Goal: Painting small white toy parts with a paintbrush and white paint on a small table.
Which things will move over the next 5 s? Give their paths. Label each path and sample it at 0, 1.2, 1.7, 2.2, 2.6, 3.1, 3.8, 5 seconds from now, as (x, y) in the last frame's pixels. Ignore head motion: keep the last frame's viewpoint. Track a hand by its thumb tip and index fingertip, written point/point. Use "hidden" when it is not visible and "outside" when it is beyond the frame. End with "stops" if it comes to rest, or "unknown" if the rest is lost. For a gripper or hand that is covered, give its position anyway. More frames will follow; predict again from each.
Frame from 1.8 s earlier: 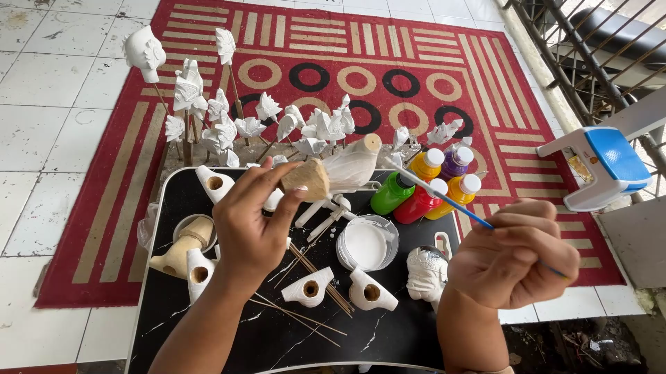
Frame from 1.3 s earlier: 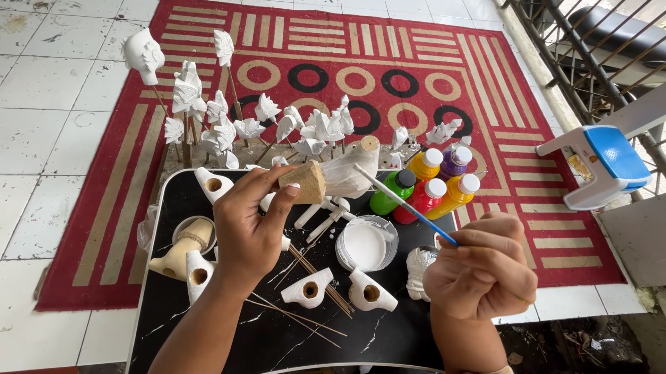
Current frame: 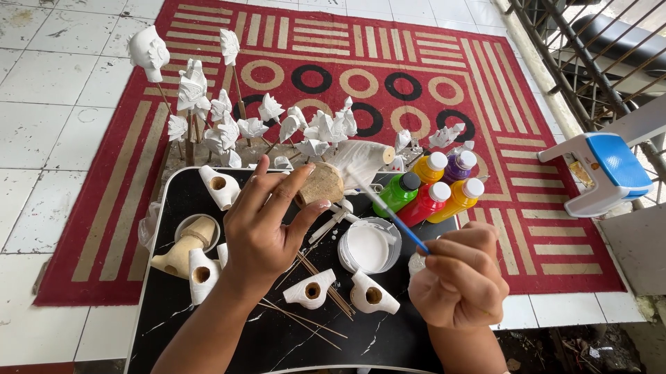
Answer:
blue-handled paintbrush: (408, 233) (400, 238) (386, 237) (384, 246) (406, 237) (393, 245) (432, 235) (470, 206)
white-painted wooden puppet torso: (349, 169) (343, 169) (337, 167) (337, 171) (346, 174) (339, 172) (333, 167) (334, 177)
left hand: (323, 205)/(307, 167) (302, 195)/(292, 162) (292, 187)/(284, 161) (297, 191)/(288, 167) (305, 198)/(298, 169) (296, 192)/(288, 164) (290, 191)/(283, 164) (285, 190)/(287, 166)
right hand: (456, 270)/(435, 268) (452, 284)/(430, 272) (435, 284)/(418, 274) (423, 286)/(411, 276) (462, 282)/(437, 275) (446, 295)/(426, 280) (487, 282)/(458, 267) (529, 230)/(510, 226)

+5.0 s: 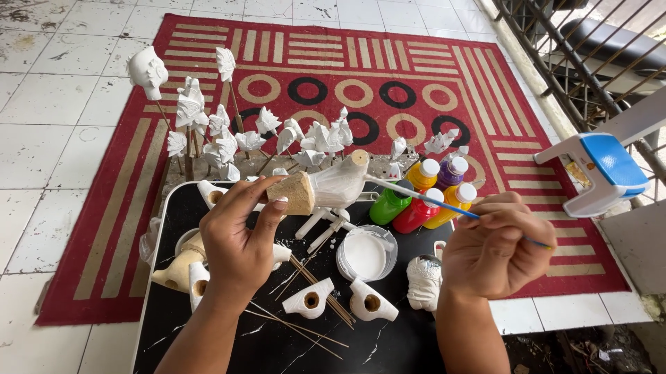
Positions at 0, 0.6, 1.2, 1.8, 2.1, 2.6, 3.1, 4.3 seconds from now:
blue-handled paintbrush: (458, 210) (427, 234) (425, 230) (423, 230) (447, 224) (471, 228) (473, 230) (443, 238)
white-painted wooden puppet torso: (327, 187) (330, 187) (333, 189) (334, 188) (333, 187) (323, 183) (338, 170) (339, 171)
left hand: (280, 200)/(282, 178) (284, 199)/(284, 178) (289, 201)/(288, 179) (290, 205)/(287, 180) (289, 208)/(284, 179) (258, 184)/(289, 199) (287, 191)/(311, 205) (288, 195)/(316, 204)
right hand: (514, 231)/(497, 227) (487, 276)/(465, 267) (486, 279)/(467, 264) (483, 277)/(461, 264) (507, 272)/(485, 264) (531, 261)/(509, 254) (545, 253)/(518, 247) (494, 285)/(465, 267)

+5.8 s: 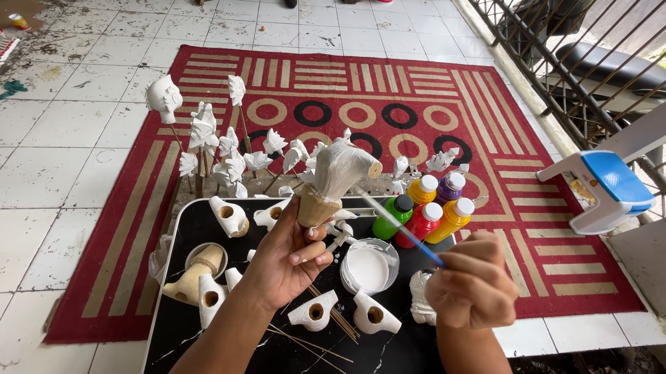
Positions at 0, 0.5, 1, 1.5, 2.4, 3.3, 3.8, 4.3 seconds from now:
blue-handled paintbrush: (420, 244) (406, 254) (413, 246) (455, 224) (492, 208) (502, 213) stops
white-painted wooden puppet torso: (336, 177) (340, 177) (344, 178) (348, 177) (349, 181) (313, 182) (326, 196) (306, 205)
left hand: (293, 201)/(329, 206) (296, 202)/(324, 214) (299, 205)/(326, 212) (306, 211)/(329, 223) (306, 213)/(325, 213) (318, 237)/(327, 204) (334, 243)/(324, 211) (319, 237)/(303, 218)
right hand: (464, 279)/(443, 282) (457, 293)/(435, 284) (463, 285)/(439, 277) (506, 249)/(494, 247) (552, 231)/(542, 227) (565, 239)/(549, 238) (560, 240)/(544, 238) (562, 241)/(544, 240)

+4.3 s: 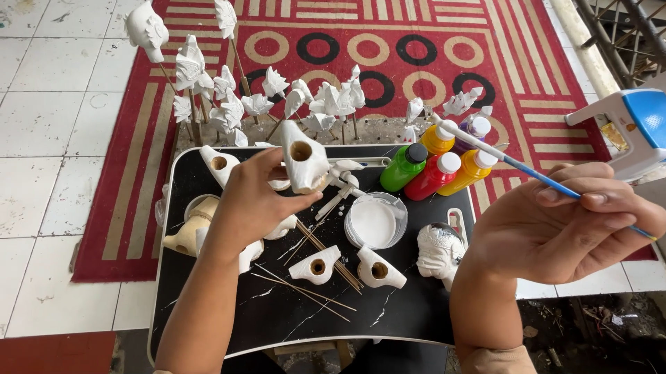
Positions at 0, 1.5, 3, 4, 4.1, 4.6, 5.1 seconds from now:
blue-handled paintbrush: (539, 177) (531, 185) (526, 180) (528, 181) (533, 182) (540, 183) (541, 187)
white-painted wooden puppet torso: (304, 159) (328, 129) (313, 133) stops
left hand: (319, 196)/(301, 173) (308, 153)/(324, 128) (298, 160)/(313, 141) (249, 102)/(290, 72) (240, 102)/(266, 65) (177, 272)/(180, 207) (192, 259)/(204, 221)
right hand: (624, 215)/(596, 211) (613, 228)/(585, 214) (610, 229)/(581, 211) (620, 229)/(580, 212) (624, 231)/(589, 214) (632, 233)/(600, 217) (636, 236)/(599, 222)

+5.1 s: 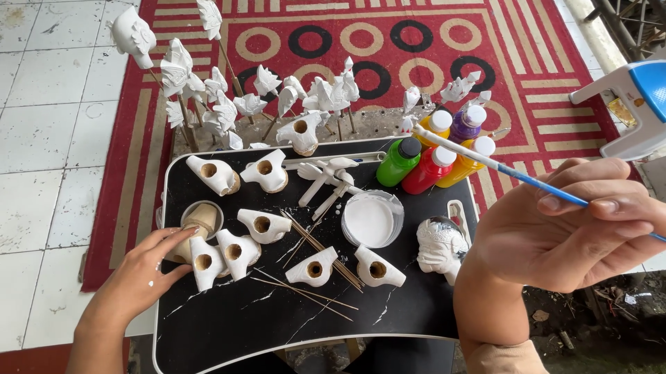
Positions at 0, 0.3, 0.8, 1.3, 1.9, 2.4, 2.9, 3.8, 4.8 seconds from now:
blue-handled paintbrush: (533, 182) (535, 181) (518, 182) (483, 158) (454, 161) (416, 177) (405, 185) (371, 203) (365, 212)
bare wooden puppet torso: (190, 235) (157, 222) (205, 209) (306, 190) (329, 155) (326, 173) (327, 187) (313, 172) (321, 174)
left hand: (188, 269)/(198, 230) (161, 259)/(153, 214) (189, 237)/(192, 198) (313, 213)/(286, 169) (307, 156)/(303, 119) (313, 175)/(318, 119) (332, 207)/(333, 151) (328, 196)/(327, 144) (330, 202)/(331, 153)
right hand: (636, 232)/(596, 218) (638, 226)/(598, 213) (615, 216)/(584, 210) (554, 163)/(528, 163) (499, 152)/(482, 155) (445, 162)/(429, 172) (420, 169)/(411, 181) (372, 199)/(372, 201) (369, 209)/(364, 208)

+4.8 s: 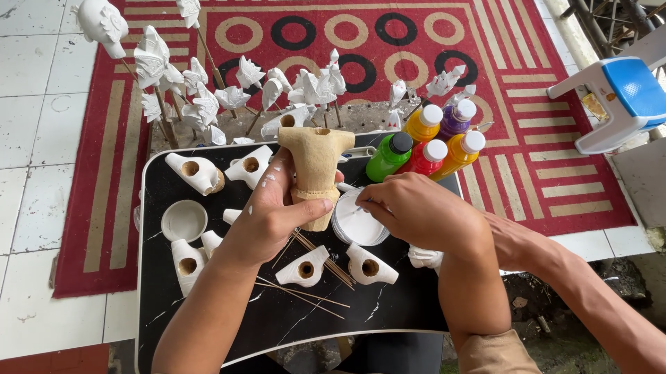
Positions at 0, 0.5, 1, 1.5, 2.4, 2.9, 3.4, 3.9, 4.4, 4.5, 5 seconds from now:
blue-handled paintbrush: (359, 209) (354, 213) (392, 194) (401, 188) (423, 193) (440, 184) (436, 178) (441, 185) (440, 179) (428, 178) (434, 163)
bare wooden puppet torso: (315, 170) (317, 171) (316, 169) (314, 169) (326, 184) (335, 192) (348, 198) (348, 197) (347, 195) (346, 193) (330, 156)
left hand: (326, 200)/(326, 148) (329, 201)/(327, 152) (322, 197)/(318, 145) (328, 202)/(318, 139) (331, 219)/(305, 137) (338, 225)/(316, 150) (352, 232)/(332, 158) (349, 227)/(332, 159) (349, 227)/(328, 155) (350, 225)/(327, 157) (332, 191)/(317, 160)
right hand: (364, 206)/(358, 205) (357, 208)/(360, 215) (400, 197)/(394, 192) (419, 182)/(406, 187) (443, 181)/(429, 188) (473, 164)/(460, 176) (474, 159)/(462, 167) (483, 169)/(467, 173) (484, 162)/(465, 169) (466, 161)/(453, 168) (489, 153)/(472, 158)

